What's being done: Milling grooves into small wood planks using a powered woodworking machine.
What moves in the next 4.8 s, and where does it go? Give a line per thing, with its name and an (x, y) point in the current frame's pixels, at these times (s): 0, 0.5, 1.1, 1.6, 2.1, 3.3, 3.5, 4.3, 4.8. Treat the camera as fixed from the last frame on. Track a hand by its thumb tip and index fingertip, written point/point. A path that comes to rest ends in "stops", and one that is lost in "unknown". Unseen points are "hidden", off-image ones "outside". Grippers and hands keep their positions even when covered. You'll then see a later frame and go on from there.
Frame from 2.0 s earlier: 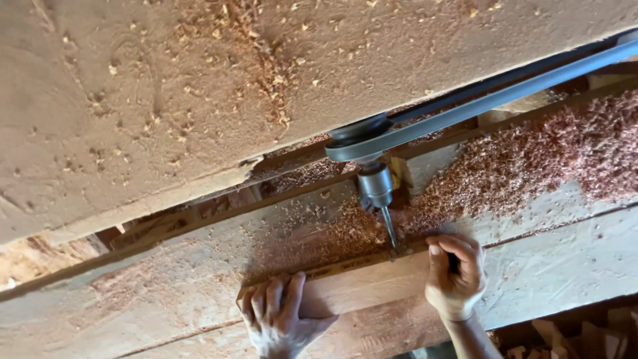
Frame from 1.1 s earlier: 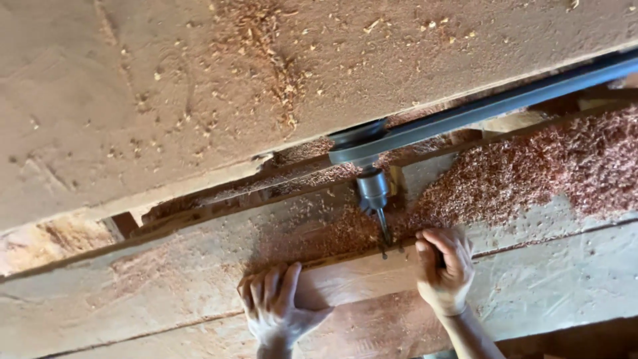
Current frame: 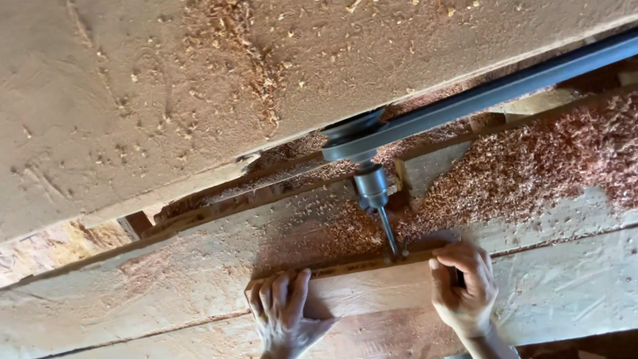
left hand: (333, 300)/(308, 269) (335, 287)/(307, 266) (348, 305)/(307, 272) (343, 311)/(306, 273) (341, 300)/(306, 269) (342, 300)/(307, 269) (343, 302)/(307, 269) (341, 304)/(303, 265) (339, 299)/(303, 265)
right hand: (436, 260)/(439, 259) (434, 241)/(434, 245) (436, 260)/(437, 260) (430, 261)/(438, 261) (429, 256)/(437, 257) (434, 255)/(440, 256) (434, 254)/(440, 255) (431, 257)/(438, 258) (429, 249)/(435, 252)

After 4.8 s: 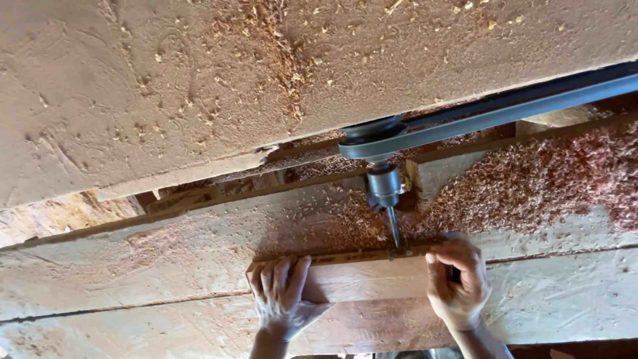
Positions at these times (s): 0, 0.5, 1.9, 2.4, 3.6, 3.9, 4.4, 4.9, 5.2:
right hand: (430, 252)/(436, 255) (431, 252)/(438, 255) (450, 260)/(442, 247) (450, 273)/(441, 257) (446, 269)/(439, 250) (446, 272)/(437, 257) (450, 258)/(439, 246) (453, 246)/(447, 241) (442, 259)/(443, 245)

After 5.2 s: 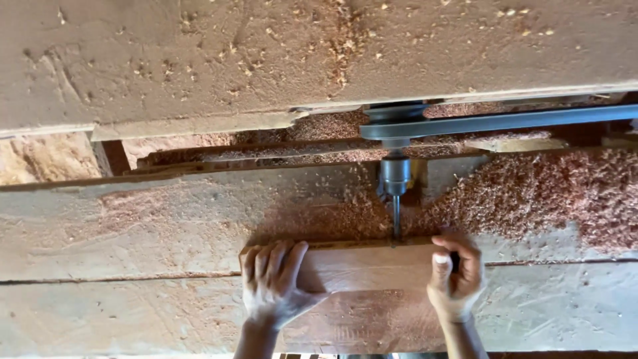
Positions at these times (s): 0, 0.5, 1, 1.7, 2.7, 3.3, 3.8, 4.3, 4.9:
small reddish wood plank: (351, 267) (351, 269) (353, 266) (348, 264) (340, 271) (341, 268) (337, 263) (336, 262) (334, 255)
left hand: (340, 284)/(301, 244) (339, 283)/(303, 244) (341, 284)/(304, 241) (336, 284)/(298, 244) (327, 286)/(291, 245) (324, 286)/(292, 241) (325, 281)/(292, 238) (322, 284)/(291, 240) (322, 278)/(290, 234)
right hand: (441, 252)/(441, 241) (438, 247)/(442, 244) (441, 242)/(446, 241) (432, 240)/(438, 237) (426, 257)/(434, 249) (429, 256)/(439, 245) (434, 255)/(438, 247) (434, 250)/(441, 244) (433, 236)/(439, 233)

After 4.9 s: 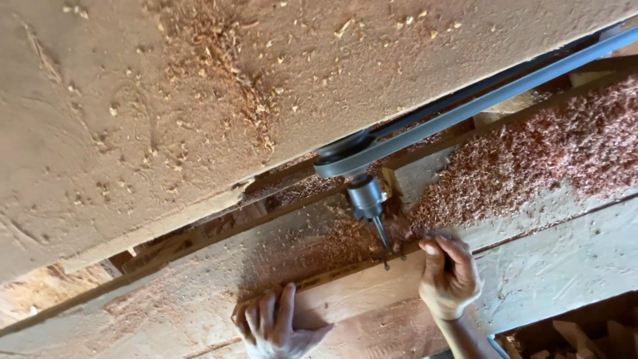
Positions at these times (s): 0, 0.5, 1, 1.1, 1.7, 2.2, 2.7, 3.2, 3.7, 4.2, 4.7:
small reddish wood plank: (339, 294) (341, 296) (349, 304) (350, 302) (349, 299) (349, 297) (347, 292) (349, 298) (347, 294) (351, 300) (353, 296)
right hand: (429, 243)/(433, 239) (419, 250)/(423, 241) (421, 267)/(430, 256) (423, 266)/(432, 257) (423, 257)/(432, 248) (428, 250)/(433, 243) (427, 237)/(429, 232) (421, 257)/(429, 251) (422, 244)/(425, 242) (429, 265)/(431, 254) (446, 264)/(438, 247)

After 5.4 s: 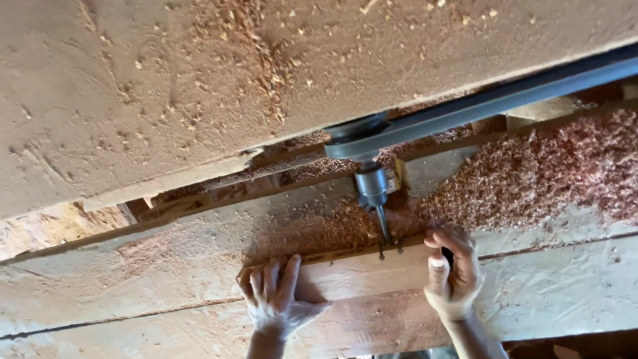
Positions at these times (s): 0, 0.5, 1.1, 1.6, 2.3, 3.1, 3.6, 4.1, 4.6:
left hand: (333, 289)/(297, 257) (331, 299)/(296, 257) (333, 292)/(292, 254) (335, 292)/(293, 256) (336, 291)/(293, 252) (333, 290)/(292, 256) (332, 295)/(293, 262) (325, 293)/(291, 264) (324, 301)/(292, 260)

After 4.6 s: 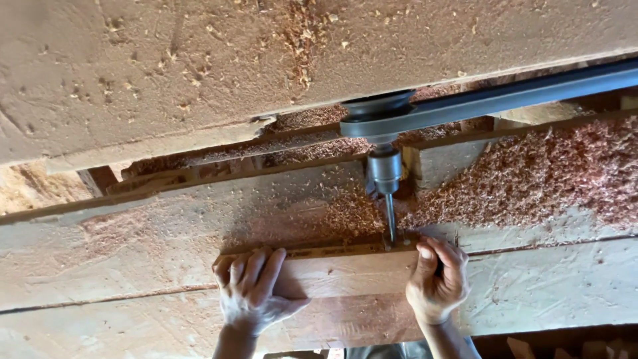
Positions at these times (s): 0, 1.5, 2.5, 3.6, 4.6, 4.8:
small reddish wood plank: (331, 273) (330, 269) (331, 265) (329, 265) (326, 259) (326, 258)
left hand: (315, 296)/(281, 250) (312, 290)/(277, 251) (315, 289)/(277, 246) (311, 283)/(276, 244) (307, 279)/(273, 242) (307, 278)/(273, 242)
right hand: (422, 249)/(430, 241) (419, 247)/(427, 242) (426, 237)/(433, 230) (431, 248)/(435, 240) (440, 250)/(444, 240) (440, 248)/(443, 237)

